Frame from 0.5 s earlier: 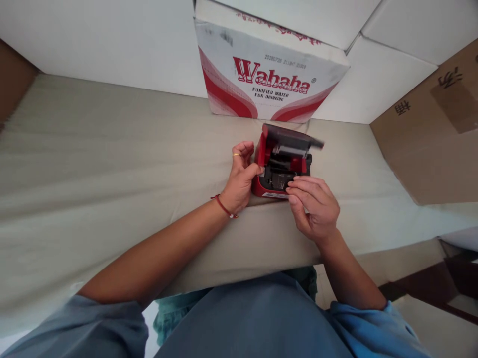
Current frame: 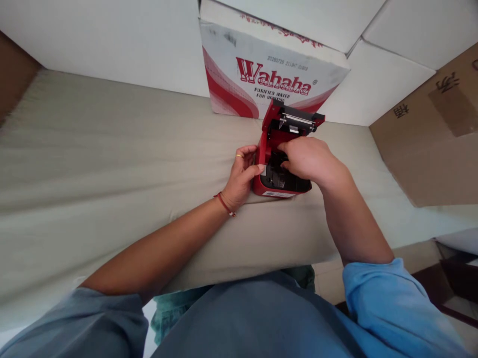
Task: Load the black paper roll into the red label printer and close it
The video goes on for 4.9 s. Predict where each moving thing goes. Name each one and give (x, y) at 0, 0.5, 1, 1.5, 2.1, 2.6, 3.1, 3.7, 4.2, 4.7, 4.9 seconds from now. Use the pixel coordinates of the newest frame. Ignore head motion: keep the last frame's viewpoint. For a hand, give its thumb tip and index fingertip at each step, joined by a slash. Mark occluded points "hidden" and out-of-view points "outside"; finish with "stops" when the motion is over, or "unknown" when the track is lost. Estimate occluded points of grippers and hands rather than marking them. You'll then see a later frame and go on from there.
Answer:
black paper roll: (279, 159) (344, 162) (321, 173) stops
black paper roll: (307, 159) (307, 159) (307, 158) (319, 162) (279, 154) (280, 160) (280, 160) (280, 160) hidden hidden hidden
left hand: (263, 167)/(254, 150) (262, 166)/(253, 151) (263, 166)/(255, 152) (263, 166)/(256, 151) (264, 166)/(255, 151) (264, 165)/(257, 152) (277, 184)/(259, 149) (280, 192)/(299, 189) (284, 199)/(303, 192) stops
right hand: (282, 159)/(277, 157) (346, 167)/(340, 160) (303, 163)/(296, 156) (322, 165)/(314, 154) (282, 156)/(273, 151) (282, 205)/(274, 179) (341, 133)/(334, 116) (315, 136)/(306, 124) (319, 159)/(297, 154) (308, 173)/(289, 166) (310, 197)/(292, 182)

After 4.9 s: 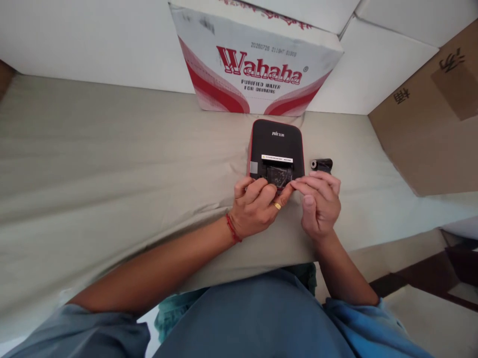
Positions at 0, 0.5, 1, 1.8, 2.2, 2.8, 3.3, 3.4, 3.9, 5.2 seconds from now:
black paper roll: (322, 165) (322, 165) (322, 165) (322, 165) (322, 165) (322, 165) (322, 165) (322, 165) (322, 165) (282, 144)
black paper roll: hidden hidden hidden hidden (273, 154) (274, 154) (275, 152) (272, 149) (332, 140) hidden
left hand: (276, 195)/(299, 188) (258, 164)/(243, 135) (251, 167)/(242, 136) (255, 167)/(241, 140) (247, 154)/(243, 144) (248, 152)/(243, 146) (249, 151)/(245, 147) stops
right hand: (305, 193)/(286, 178) (301, 197)/(284, 187) (288, 203)/(275, 192) (284, 190)/(277, 191) (289, 152)/(282, 149) (287, 151)/(281, 148) (279, 153)/(275, 149) (279, 149)/(274, 147) (333, 153)/(329, 143) (288, 150)/(277, 136)

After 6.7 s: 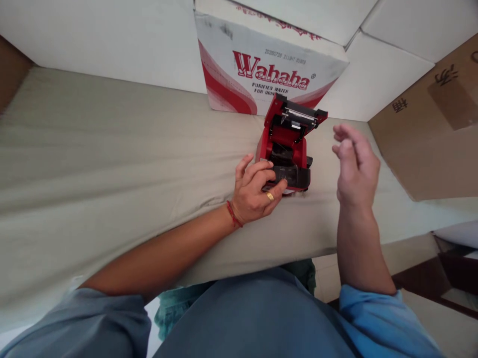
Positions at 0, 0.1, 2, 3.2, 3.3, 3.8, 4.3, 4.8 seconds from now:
black paper roll: (282, 155) (282, 155) (282, 155) (326, 175) (324, 176) (342, 177) stops
black paper roll: (309, 161) (309, 161) (309, 161) (309, 161) (309, 161) (312, 162) (297, 159) (281, 156)
left hand: (280, 192)/(287, 189) (281, 192)/(285, 188) (260, 156)/(247, 140) (273, 181)/(267, 151) (278, 187)/(273, 156) (291, 193)/(273, 168) (268, 179)/(260, 157) (262, 174)/(252, 152)
right hand: (334, 145)/(328, 123) (345, 128)/(338, 107) (296, 190)/(283, 183) (333, 176)/(325, 171) (329, 173)/(320, 166) (314, 166)/(306, 157) unknown

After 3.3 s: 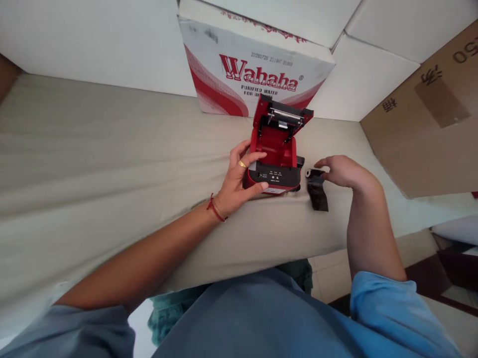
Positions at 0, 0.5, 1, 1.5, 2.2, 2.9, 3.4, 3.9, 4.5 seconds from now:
black paper roll: (316, 175) (331, 176) (331, 176) (331, 176) (331, 176) (331, 176) (331, 176) (331, 176) hidden
black paper roll: (300, 161) (303, 161) (288, 159) (272, 156) (273, 158) (273, 158) (273, 158) (273, 158) (267, 157)
left hand: (269, 186)/(264, 156) (283, 193)/(265, 168) (258, 179)/(250, 158) (253, 174)/(243, 153) (272, 195)/(281, 184) (269, 194)/(285, 190) (254, 166)/(241, 149) (254, 171)/(235, 147) (251, 168)/(243, 153)
right hand: (323, 172)/(314, 166) (307, 166)/(300, 157) unknown

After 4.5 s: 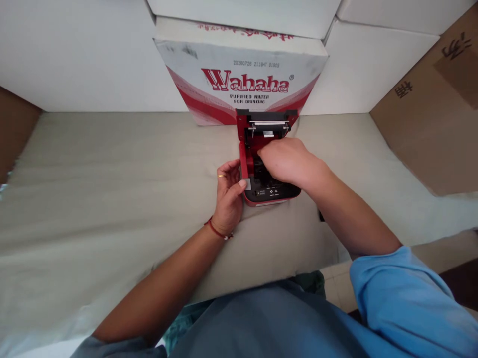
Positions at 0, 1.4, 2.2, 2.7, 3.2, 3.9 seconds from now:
black paper roll: hidden (315, 161) (264, 165) stops
black paper roll: (263, 166) (299, 177) (299, 177) (299, 177) (299, 177) hidden
left hand: (243, 182)/(236, 165) (245, 180)/(240, 165) (245, 180)/(241, 165) (269, 197)/(244, 163) (269, 195)/(244, 162) (247, 182)/(236, 162)
right hand: (267, 158)/(265, 164) (321, 168)/(311, 157) (280, 190)/(266, 185) (281, 204)/(269, 195) (316, 107)/(285, 103) (291, 189)/(274, 173)

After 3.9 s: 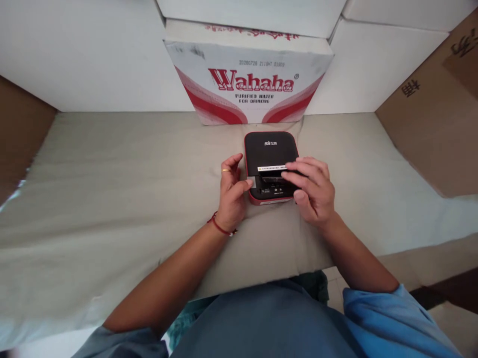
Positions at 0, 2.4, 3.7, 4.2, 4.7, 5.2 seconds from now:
black paper roll: hidden (311, 160) (270, 163) (270, 163) (270, 163) hidden
left hand: (253, 180)/(242, 160) (250, 176)/(246, 161) (251, 176)/(247, 161) (272, 192)/(250, 161) (273, 190)/(249, 162) (253, 181)/(248, 163)
right hand: (297, 187)/(280, 172) (314, 166)/(307, 151) (289, 185)/(270, 185) (300, 187)/(279, 186) (325, 110)/(307, 95) (300, 180)/(284, 175)

